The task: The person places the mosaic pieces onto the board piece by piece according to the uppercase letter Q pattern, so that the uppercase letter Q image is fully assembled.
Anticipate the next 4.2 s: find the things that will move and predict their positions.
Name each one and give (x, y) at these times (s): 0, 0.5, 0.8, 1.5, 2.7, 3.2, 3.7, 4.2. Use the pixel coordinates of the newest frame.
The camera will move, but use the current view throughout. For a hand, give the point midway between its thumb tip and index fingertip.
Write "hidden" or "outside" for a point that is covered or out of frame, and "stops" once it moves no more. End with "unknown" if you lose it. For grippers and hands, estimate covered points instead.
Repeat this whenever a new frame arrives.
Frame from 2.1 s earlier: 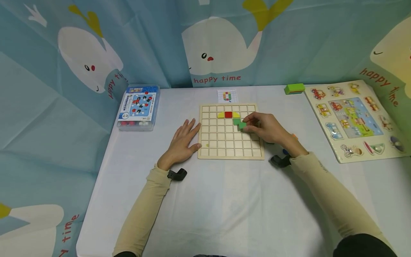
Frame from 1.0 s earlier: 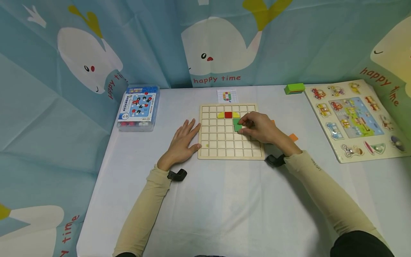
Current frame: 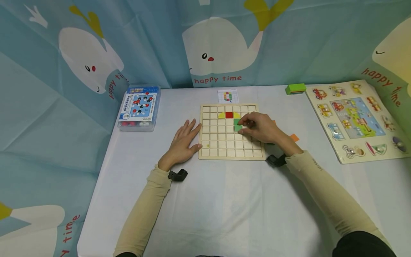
right hand: (248, 129) (248, 129) (248, 130) (248, 129) (291, 127) (301, 135) (302, 140) (302, 139)

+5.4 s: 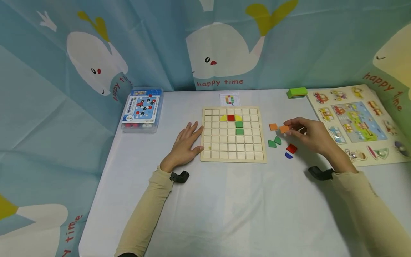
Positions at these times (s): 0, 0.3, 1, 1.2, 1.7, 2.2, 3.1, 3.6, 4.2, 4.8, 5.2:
orange square tile: (284, 129) (271, 126) (243, 122) (238, 121) (228, 122) (225, 124) stops
right hand: (294, 129) (280, 126) (252, 122) (246, 121) (237, 121) (234, 123) (232, 125) (232, 125) (238, 121) (275, 120) (282, 127)

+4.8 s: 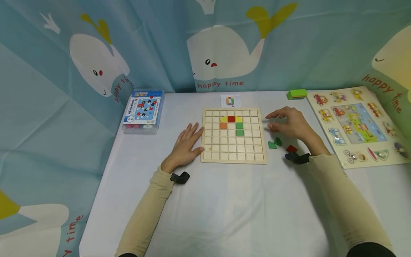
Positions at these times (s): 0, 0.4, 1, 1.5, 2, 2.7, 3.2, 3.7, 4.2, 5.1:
orange square tile: (273, 128) (273, 128) (275, 127) (268, 123) (253, 123) (232, 128) (227, 132) stops
right hand: (275, 122) (282, 128) (284, 128) (277, 122) (261, 123) (242, 129) (236, 132) stops

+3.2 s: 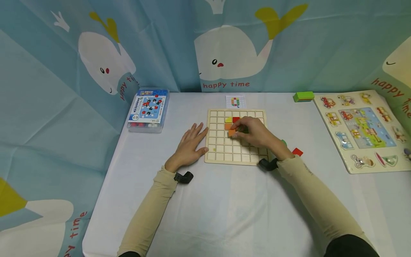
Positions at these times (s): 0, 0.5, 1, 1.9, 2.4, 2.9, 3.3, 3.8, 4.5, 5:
right hand: (241, 133) (238, 135) (241, 134) (238, 134) (239, 134) (249, 132) (275, 132) (288, 140) (286, 149) (283, 149)

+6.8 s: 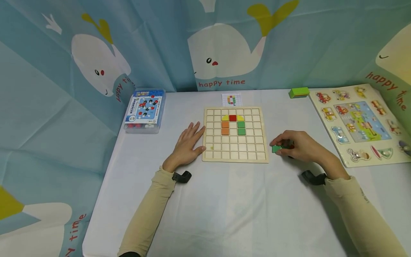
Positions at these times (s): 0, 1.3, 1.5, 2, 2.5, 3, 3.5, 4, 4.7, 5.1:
green quarter-circle tile: (276, 148) (274, 150) (275, 146) (265, 138) (248, 137) (232, 137) (227, 139) stops
right hand: (283, 150) (285, 152) (285, 149) (275, 140) (258, 138) (242, 139) (236, 141) (234, 141) (235, 140) (242, 139)

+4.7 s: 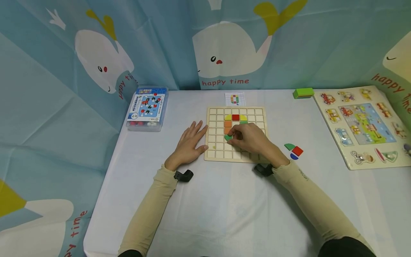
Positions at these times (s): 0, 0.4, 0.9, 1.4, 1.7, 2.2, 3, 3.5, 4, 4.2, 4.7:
red square tile: (297, 151) (297, 151) (297, 151) (297, 151) (298, 151) (296, 151) (296, 148) (289, 140) (268, 135) (259, 135) (245, 135)
right hand: (238, 140) (245, 139) (287, 140) (307, 149) (307, 152) (307, 153) (308, 149) (302, 142) (280, 136) (271, 135) (256, 136)

